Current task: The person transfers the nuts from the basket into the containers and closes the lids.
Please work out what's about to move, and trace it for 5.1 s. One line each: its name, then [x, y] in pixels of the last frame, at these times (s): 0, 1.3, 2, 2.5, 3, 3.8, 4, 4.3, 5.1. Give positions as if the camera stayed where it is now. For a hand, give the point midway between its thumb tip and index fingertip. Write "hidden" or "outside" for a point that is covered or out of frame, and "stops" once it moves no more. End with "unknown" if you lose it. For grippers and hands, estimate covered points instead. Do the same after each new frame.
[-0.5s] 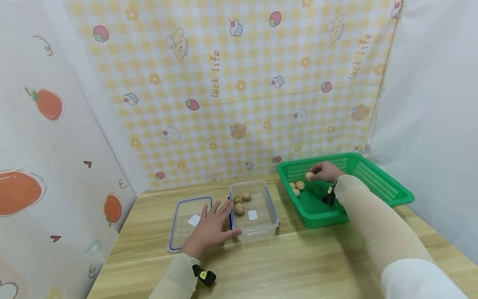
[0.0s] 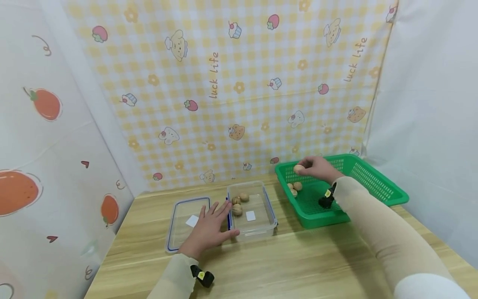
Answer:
walnut: [299, 169] [266, 166] [251, 180] [246, 192] [242, 202] [240, 213] stops
right hand: [295, 170] [261, 167] [245, 180] [241, 192] [236, 202] [236, 215] stops

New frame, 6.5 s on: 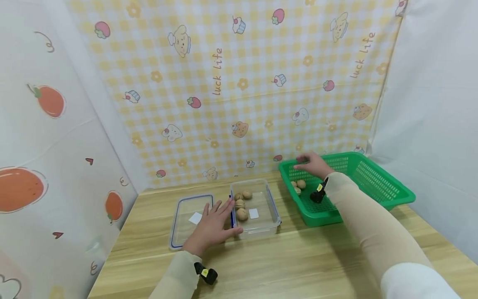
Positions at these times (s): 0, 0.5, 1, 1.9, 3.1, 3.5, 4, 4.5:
walnut: [301, 184] [301, 184] [301, 183] [301, 174] [279, 166] [270, 169] [259, 174] [255, 182]
right hand: [293, 163] [299, 175] [299, 185] [298, 175] [276, 167] [267, 170] [256, 175] [252, 184]

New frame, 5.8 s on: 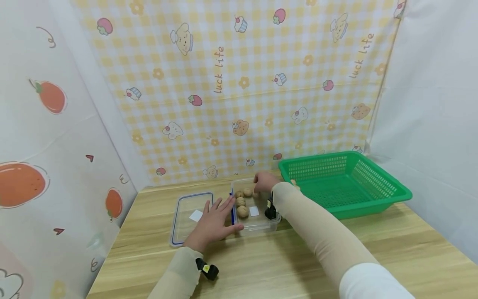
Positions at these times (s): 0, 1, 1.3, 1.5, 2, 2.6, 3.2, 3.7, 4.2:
walnut: [293, 183] [293, 183] [293, 183] [293, 183] [294, 183] [294, 174] [288, 165] [272, 173] [256, 189]
right hand: [253, 187] [287, 162] [290, 171] [290, 176] [290, 184] [290, 176] [285, 166] [269, 173] [253, 189]

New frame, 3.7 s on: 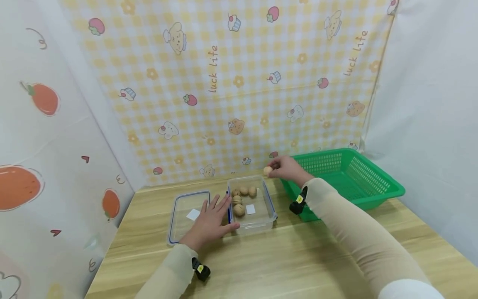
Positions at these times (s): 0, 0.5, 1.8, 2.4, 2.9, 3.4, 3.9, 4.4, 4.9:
walnut: [267, 171] [252, 187] [242, 216] stops
walnut: [292, 190] [292, 190] [292, 190] [292, 190] [292, 190] [292, 190] [319, 194] [315, 194] [313, 195]
right hand: [265, 171] [248, 188] [240, 219] [241, 209] [267, 168] [296, 176] [302, 190] [306, 198] [306, 199]

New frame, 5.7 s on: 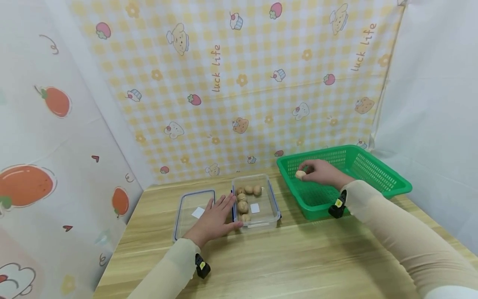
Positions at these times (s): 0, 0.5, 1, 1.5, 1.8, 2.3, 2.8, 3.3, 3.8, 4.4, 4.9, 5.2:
walnut: [300, 174] [287, 172] [267, 181] [254, 201] [249, 213] [247, 221] [248, 223] hidden hidden hidden hidden hidden
clear plastic lid with blue trim: [196, 215] [196, 215] [196, 215] [196, 215] [196, 215] [196, 215] [196, 215] [196, 215] [196, 215] [195, 211] [212, 199] [231, 195]
right hand: [297, 176] [284, 174] [264, 182] [250, 202] [246, 214] [243, 222] [244, 222] [218, 191] [211, 207] [211, 205] [227, 186] [243, 179]

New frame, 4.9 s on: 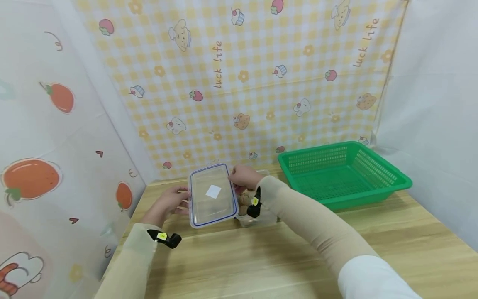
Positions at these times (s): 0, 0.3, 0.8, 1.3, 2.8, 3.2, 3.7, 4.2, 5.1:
clear plastic lid with blue trim: [213, 194] [232, 190] [249, 183] [250, 174] [255, 185] [257, 189] [256, 192] [255, 192] [251, 188]
left hand: [187, 193] [204, 186] [220, 177] [220, 171] [235, 194] [238, 199] [238, 205] [237, 206] [227, 193]
right hand: [228, 182] [244, 174] [263, 169] [265, 162] [262, 190] [265, 197] [264, 201] [264, 201] [267, 187]

